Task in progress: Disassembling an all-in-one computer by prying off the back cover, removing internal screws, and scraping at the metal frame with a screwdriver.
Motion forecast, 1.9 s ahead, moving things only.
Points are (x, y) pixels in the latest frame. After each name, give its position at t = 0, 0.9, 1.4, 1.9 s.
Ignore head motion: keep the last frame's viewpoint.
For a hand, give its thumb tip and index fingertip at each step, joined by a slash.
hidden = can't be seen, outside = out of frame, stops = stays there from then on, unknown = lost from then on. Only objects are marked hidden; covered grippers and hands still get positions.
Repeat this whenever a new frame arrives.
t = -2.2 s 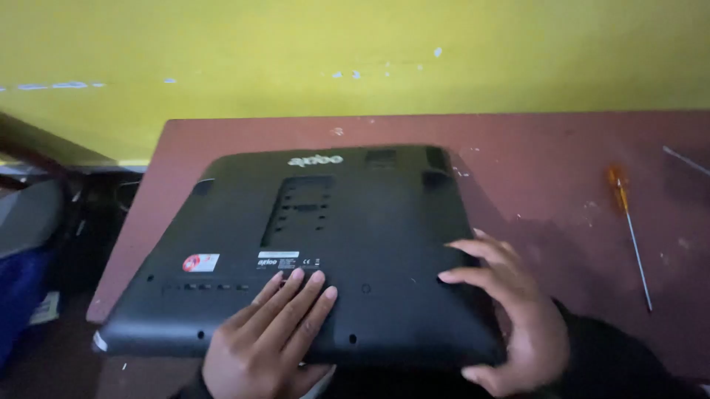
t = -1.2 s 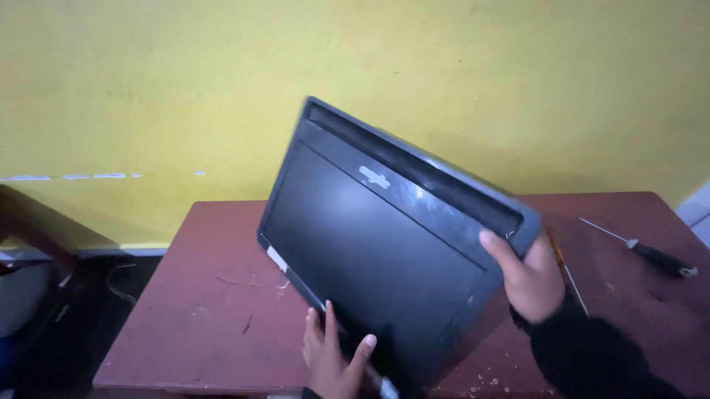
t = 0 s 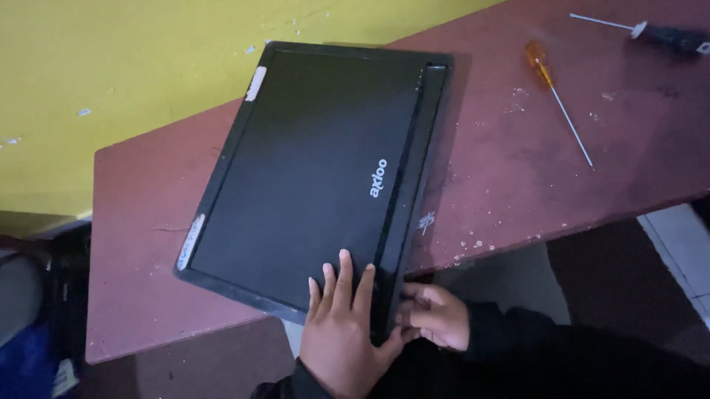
black all-in-one computer: (316, 177) (315, 182) (323, 192) (365, 192)
black plastic bezel frame: (316, 177) (320, 180) (158, 155) outside
left hand: (396, 331)/(371, 266) (362, 328)/(339, 236) (83, 371)/(18, 283) outside
right hand: (398, 315)/(381, 293) (384, 310)/(369, 283) (391, 312)/(382, 292) (497, 252)/(498, 235)

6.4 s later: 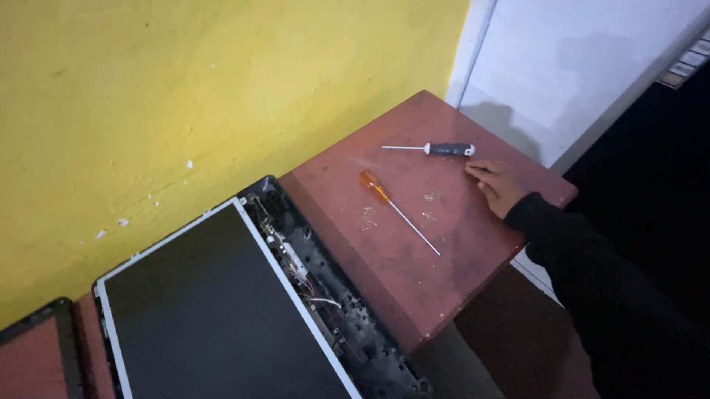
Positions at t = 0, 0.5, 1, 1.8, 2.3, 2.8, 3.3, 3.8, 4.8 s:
black all-in-one computer: (238, 321) (238, 321) (263, 349) (322, 288) (311, 289) (337, 268) (325, 253) stops
orange-handled screwdriver: (389, 202) (389, 202) (355, 168) (436, 201) (374, 194) (291, 185) (174, 173) (135, 196) (121, 199)
right hand: (480, 180)/(463, 166) (403, 193)/(401, 167) (346, 153)/(362, 169) (403, 166)/(420, 181) unknown

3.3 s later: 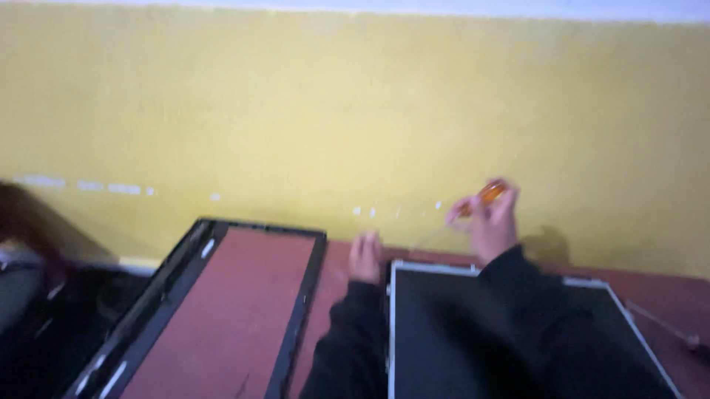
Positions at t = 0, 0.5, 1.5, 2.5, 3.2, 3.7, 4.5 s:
orange-handled screwdriver: (468, 208) (437, 208) (434, 204) (404, 199) (401, 198) (412, 202) (398, 187)
left hand: (368, 229)/(375, 244) (388, 228)/(393, 241) (389, 230)/(394, 240) (410, 250)/(403, 240) (408, 249)/(399, 239) (411, 250)/(403, 244) (408, 249)/(399, 245)
right hand: (475, 194)/(489, 183) (446, 201)/(457, 182) (446, 196)/(456, 180) (395, 221)/(392, 208) (395, 220)/(385, 212) (402, 211)/(430, 185) (392, 184)/(404, 156)

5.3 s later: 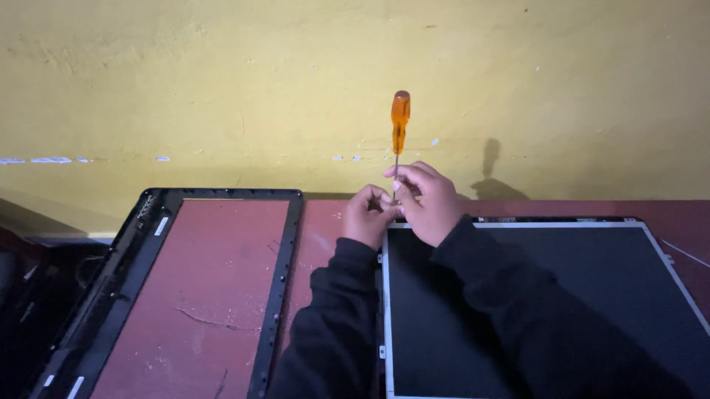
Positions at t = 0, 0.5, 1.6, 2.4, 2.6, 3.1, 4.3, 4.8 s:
orange-handled screwdriver: (397, 150) (401, 148) (416, 142) (426, 140) (428, 138) stops
left hand: (407, 209)/(390, 201) (409, 211)/(394, 196) (393, 198)/(392, 201) (394, 217)/(391, 214) (396, 217)/(393, 216) (400, 215)/(385, 214) (388, 217)/(386, 210) (386, 212)/(387, 210)
right hand: (393, 181)/(388, 172) (400, 185)/(391, 172) (403, 184)/(397, 171) (412, 178)/(406, 168) (413, 176)/(407, 165) stops

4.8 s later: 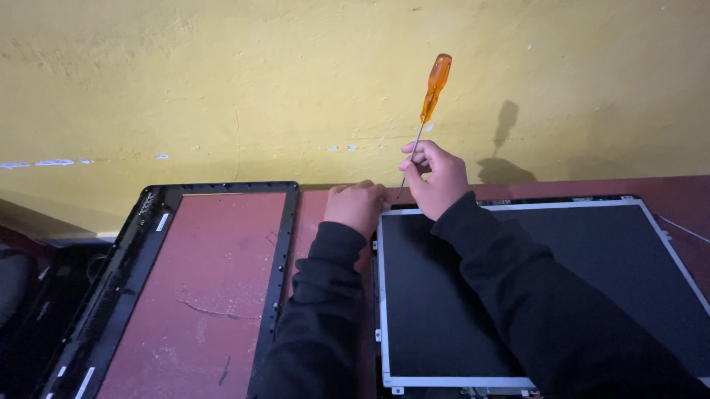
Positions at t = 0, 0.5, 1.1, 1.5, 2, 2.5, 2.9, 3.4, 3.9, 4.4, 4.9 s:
orange-handled screwdriver: (424, 121) (422, 121) (420, 121) (421, 122) (421, 121) (421, 121) (414, 124) (411, 124) (657, 119) outside outside
left hand: (383, 200)/(384, 199) (390, 205)/(377, 204) (387, 201)/(378, 210) (386, 208)/(381, 204) (390, 203)/(375, 201) (347, 199)/(335, 203) (305, 217)/(291, 217) (302, 201)/(295, 206) (409, 224)/(394, 204) (412, 223)/(397, 203) (414, 221)/(400, 201)
right hand: (410, 162)/(404, 151) (408, 162)/(404, 152) (409, 162)/(403, 152) (408, 162)/(404, 153) (408, 163)/(404, 152) (407, 163)/(404, 153) (402, 166)/(400, 156) (402, 165)/(400, 157) (587, 136)/(599, 135) (667, 162)/(667, 159) (666, 165)/(663, 161)

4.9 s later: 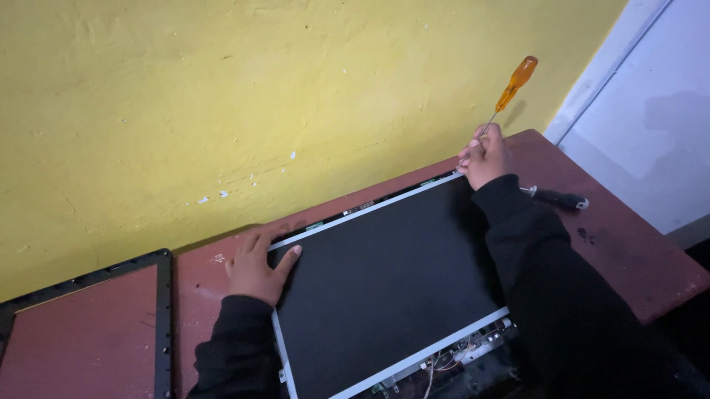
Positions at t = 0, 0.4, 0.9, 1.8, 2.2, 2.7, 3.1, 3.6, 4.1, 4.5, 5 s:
orange-handled screwdriver: (497, 110) (489, 108) (477, 110) (488, 107) (489, 104) (485, 106) (487, 105) (490, 104) (484, 103) (497, 99) (506, 97)
left hand: (302, 247)/(285, 233) (303, 248)/(285, 234) (444, 173)/(443, 168) (466, 166)/(464, 161) (469, 156)/(471, 151) (467, 157)/(471, 149) (462, 157)/(467, 152) (464, 159)/(464, 156) (465, 156)/(463, 155) (456, 156)/(460, 159) (460, 165)/(462, 160)
right hand: (476, 141)/(474, 138) (472, 139)/(469, 139) (467, 143)/(463, 142) (480, 110)/(488, 101) (493, 105)/(480, 95) (475, 126)/(470, 114) (479, 125)/(474, 115) (478, 128)/(473, 118) (474, 130)/(469, 121) (484, 128)/(479, 117) (491, 126)/(485, 118)

